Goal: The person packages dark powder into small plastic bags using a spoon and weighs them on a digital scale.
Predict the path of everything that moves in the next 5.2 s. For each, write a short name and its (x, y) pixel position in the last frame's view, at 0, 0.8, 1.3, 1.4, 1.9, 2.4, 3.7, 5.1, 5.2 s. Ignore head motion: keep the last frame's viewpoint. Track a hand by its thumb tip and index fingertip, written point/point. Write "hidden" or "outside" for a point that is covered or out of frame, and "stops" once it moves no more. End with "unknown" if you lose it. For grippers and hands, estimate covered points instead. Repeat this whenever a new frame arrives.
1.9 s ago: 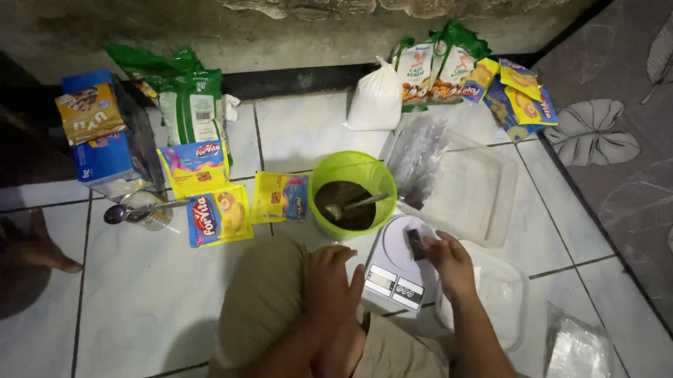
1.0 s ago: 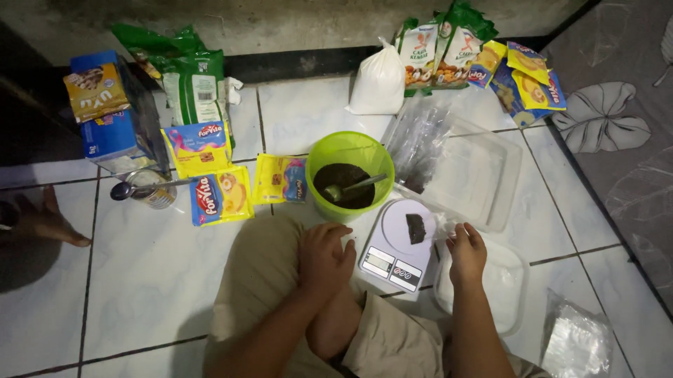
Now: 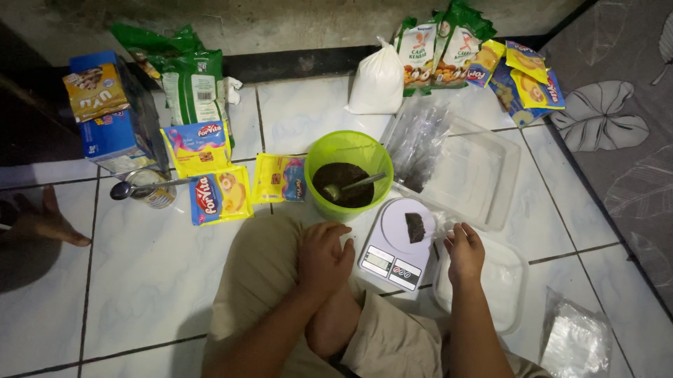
small clear plastic bag with dark powder: (423, 227) (421, 227) (399, 204) (395, 199) (390, 202) (382, 203) (383, 205) (419, 224) (417, 225)
left hand: (350, 240)/(350, 231) (377, 248)/(373, 229) (391, 224)/(390, 216) (388, 220)/(386, 211) (383, 214)/(391, 212) (380, 213)/(390, 215) (382, 216)/(391, 216) (362, 220)/(362, 223) (362, 216)/(362, 218)
right hand: (457, 225)/(464, 226) (439, 219)/(436, 219) (391, 187)/(386, 169) (385, 185)/(374, 182) (387, 181)/(376, 181) (381, 178)/(368, 181) (384, 180)/(371, 178) (443, 217)/(441, 218) (441, 219)/(438, 218)

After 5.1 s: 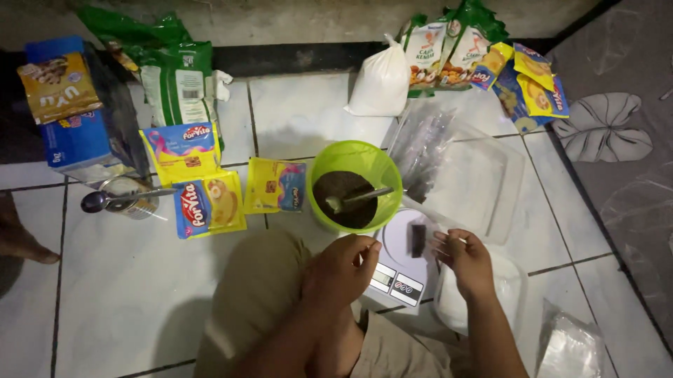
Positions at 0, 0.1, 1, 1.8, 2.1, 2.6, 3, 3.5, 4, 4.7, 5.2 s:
small clear plastic bag with dark powder: (425, 239) (422, 240) (426, 240) (426, 240) (426, 240) (426, 240) (425, 241) (446, 232) (429, 182) (424, 186) (418, 182)
right hand: (452, 235)/(448, 235) (449, 236)/(445, 234) (471, 244)/(470, 248) (461, 242)/(462, 245) (459, 243)/(460, 245) (458, 244)/(460, 246) (449, 246)/(451, 247) (462, 233)/(466, 233) (443, 191)/(450, 193) (437, 205)/(446, 193) (423, 196)/(425, 201)

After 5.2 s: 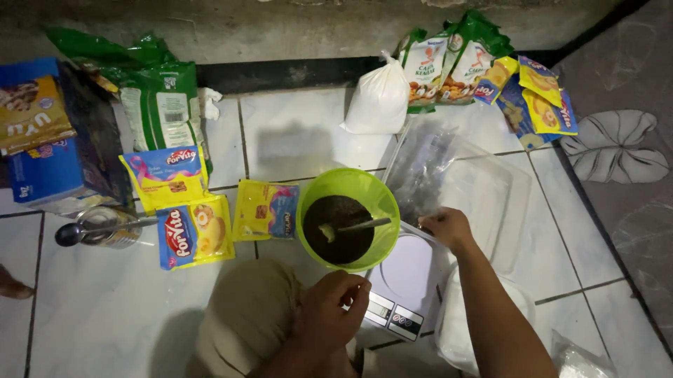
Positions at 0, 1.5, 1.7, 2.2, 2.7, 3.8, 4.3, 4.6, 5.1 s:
small clear plastic bag: hidden hidden hidden hidden hidden (476, 352) (462, 346) (413, 343) (411, 341)
left hand: (364, 286)/(364, 289) (362, 287)/(357, 291) (362, 287)/(360, 290) (361, 283)/(359, 289) (358, 299)/(355, 310) (368, 357)/(366, 353) (374, 357)/(371, 338) (407, 351)/(404, 327) (410, 349)/(405, 313)
right hand: (420, 220)/(422, 225) (408, 219)/(415, 213) (406, 223)/(426, 210) (405, 218)/(427, 208) (466, 237)/(488, 231) (480, 332)/(485, 336) (486, 335)/(482, 325) (421, 342)/(423, 323) (433, 341)/(436, 322)

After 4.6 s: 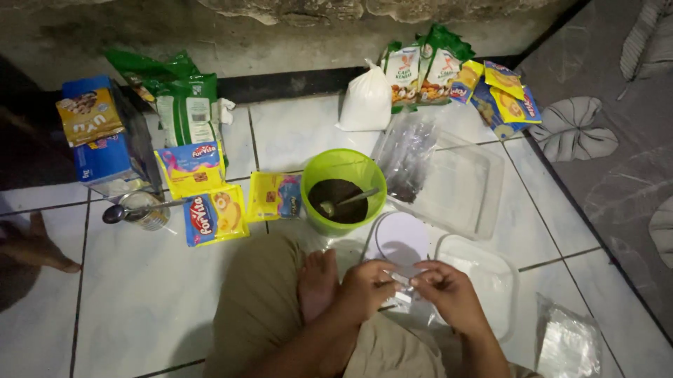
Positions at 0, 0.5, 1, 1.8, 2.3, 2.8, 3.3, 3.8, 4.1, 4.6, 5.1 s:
small clear plastic bag: (406, 283) (403, 279) (397, 294) (403, 288) (405, 294) (406, 288) (392, 284) (390, 276) (393, 278) stops
left hand: (400, 287)/(398, 270) (400, 277)/(397, 256) (403, 287)/(394, 267) (407, 287)/(398, 265) (409, 299)/(406, 285) (402, 282)/(399, 282) (394, 277)/(389, 279) (385, 270)/(385, 268) (383, 272)/(384, 261) (388, 277)/(388, 271) (383, 268)/(381, 268)
right hand: (413, 282)/(414, 269) (422, 281)/(424, 265) (414, 295)/(416, 280) (414, 293)/(413, 309) (408, 292)/(405, 310) (403, 304)/(402, 286) (391, 301)/(387, 289) (410, 292)/(400, 285) (411, 297)/(406, 280) (408, 295)/(404, 277) (412, 283)/(400, 291)

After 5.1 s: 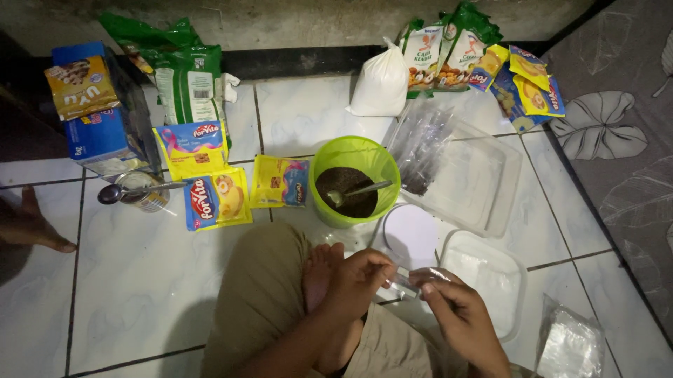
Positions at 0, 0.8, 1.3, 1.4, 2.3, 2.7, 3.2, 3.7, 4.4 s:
small clear plastic bag: (406, 279) (402, 285) (399, 276) (399, 274) (368, 251) (370, 258) (375, 253) (373, 258) (369, 261)
left hand: (392, 267)/(391, 267) (406, 283)/(405, 281) (391, 268)/(390, 273) (384, 267)/(387, 271) (366, 256)/(365, 248) (370, 254)/(363, 254) (369, 261)/(369, 236) (365, 256)/(366, 241) (365, 259)/(364, 258)
right hand: (425, 286)/(411, 293) (415, 288)/(401, 298) (406, 293)/(401, 273) (399, 294)/(395, 274) (387, 272)/(380, 271) (386, 261)/(377, 264) (398, 253)/(386, 256) (395, 259)/(384, 261) (377, 258)/(362, 273)

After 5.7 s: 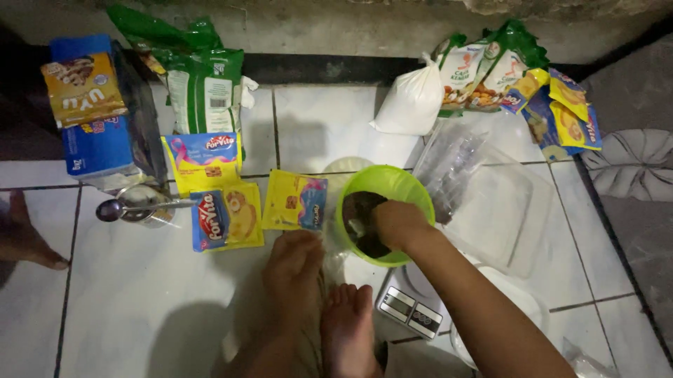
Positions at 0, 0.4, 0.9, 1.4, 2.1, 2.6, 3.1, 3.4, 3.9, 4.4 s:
small clear plastic bag: (332, 257) (334, 250) (333, 242) (331, 238) (362, 220) (377, 212) (382, 217) (384, 220) (367, 217) (357, 215)
metal spoon: (364, 225) (378, 208) (366, 220) (365, 222) (400, 212) (419, 209) (406, 211) (398, 214) (412, 199) (374, 208)
left hand: (318, 249)/(322, 243) (321, 248)/(324, 244) (321, 246)/(324, 241) (321, 246)/(322, 245) (347, 225)/(347, 226) (367, 210)/(365, 209) (369, 209)/(370, 211) (372, 216)/(373, 216) (349, 215)/(354, 216) (345, 218)/(344, 216)
right hand: (394, 236)/(388, 232) (407, 215)/(402, 216) (376, 215)/(377, 215) (373, 219)/(372, 223) (411, 214)/(409, 213) (432, 213)/(431, 213) (414, 212)/(422, 215) (405, 217)/(419, 217) (443, 207)/(439, 210) (391, 215)/(397, 221)

